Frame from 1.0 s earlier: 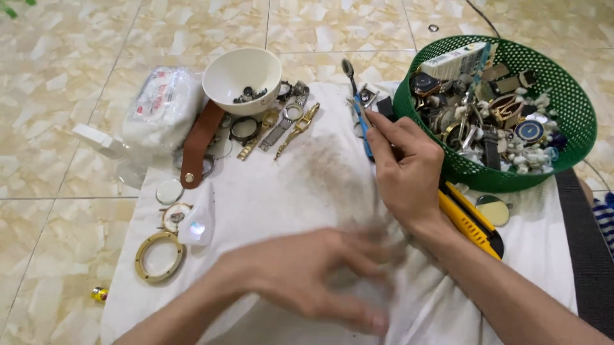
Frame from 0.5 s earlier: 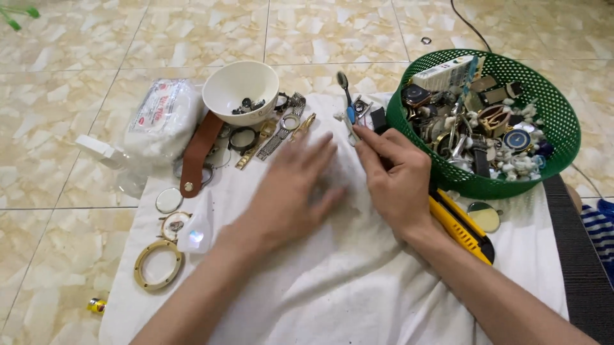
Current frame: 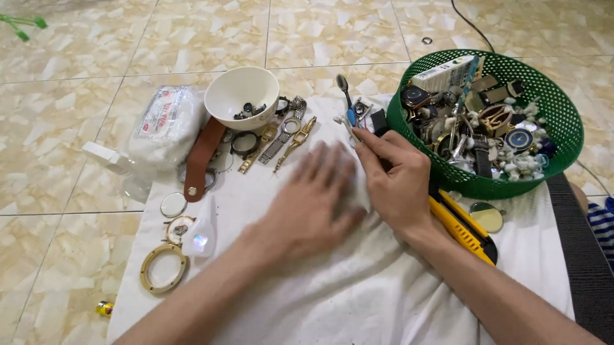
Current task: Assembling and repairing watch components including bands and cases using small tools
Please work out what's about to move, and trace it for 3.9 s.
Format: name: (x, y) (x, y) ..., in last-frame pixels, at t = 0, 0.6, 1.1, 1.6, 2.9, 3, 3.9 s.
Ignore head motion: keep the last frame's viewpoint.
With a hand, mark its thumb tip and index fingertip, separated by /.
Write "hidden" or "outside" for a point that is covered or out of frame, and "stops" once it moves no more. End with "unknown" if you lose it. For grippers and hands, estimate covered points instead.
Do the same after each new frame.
rose-gold metal band watch: (495, 119) (495, 119) (495, 119) hidden (317, 149) (320, 148) (325, 154)
small cotton-tipped metal tool: (349, 129) (340, 128) (344, 140) (313, 149) hidden hidden hidden
left hand: (366, 215)/(353, 161) (372, 246)/(366, 185) (352, 262)/(361, 203) (492, 116)/(485, 83) (326, 165)/(325, 125) (325, 169)/(322, 122) (320, 148)/(312, 123)
right hand: (361, 146)/(356, 126) (353, 147)/(346, 126) (358, 158)/(350, 142) (370, 159)/(368, 150) (339, 172)/(315, 128) (340, 162)/(320, 128) (349, 143)/(345, 118)

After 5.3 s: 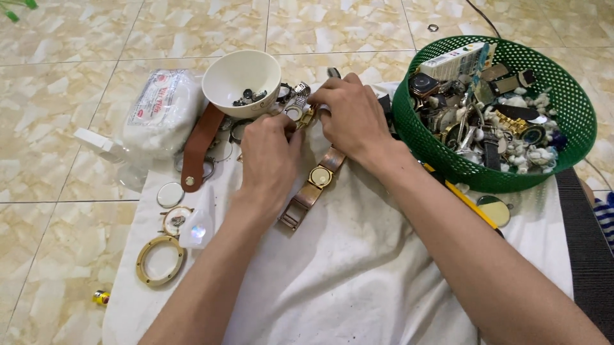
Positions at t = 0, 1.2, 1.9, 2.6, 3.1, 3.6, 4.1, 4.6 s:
rose-gold metal band watch: (319, 177) (322, 164) (330, 139) (331, 144) (331, 144) (334, 148) (329, 156) (329, 155)
left hand: (298, 133)/(296, 132) (318, 180)/(314, 168) (328, 152)/(342, 136) (339, 154)/(345, 161) (339, 149)/(343, 170) (338, 145)/(343, 188) (333, 155)/(332, 176) (327, 149)/(335, 168)
right hand: (321, 110)/(313, 112) (345, 148)/(333, 132) (359, 131)/(344, 111) (362, 126)/(353, 120) (361, 124)/(351, 118) (364, 127)/(353, 101) (361, 130)/(351, 117) (362, 133)/(356, 106)

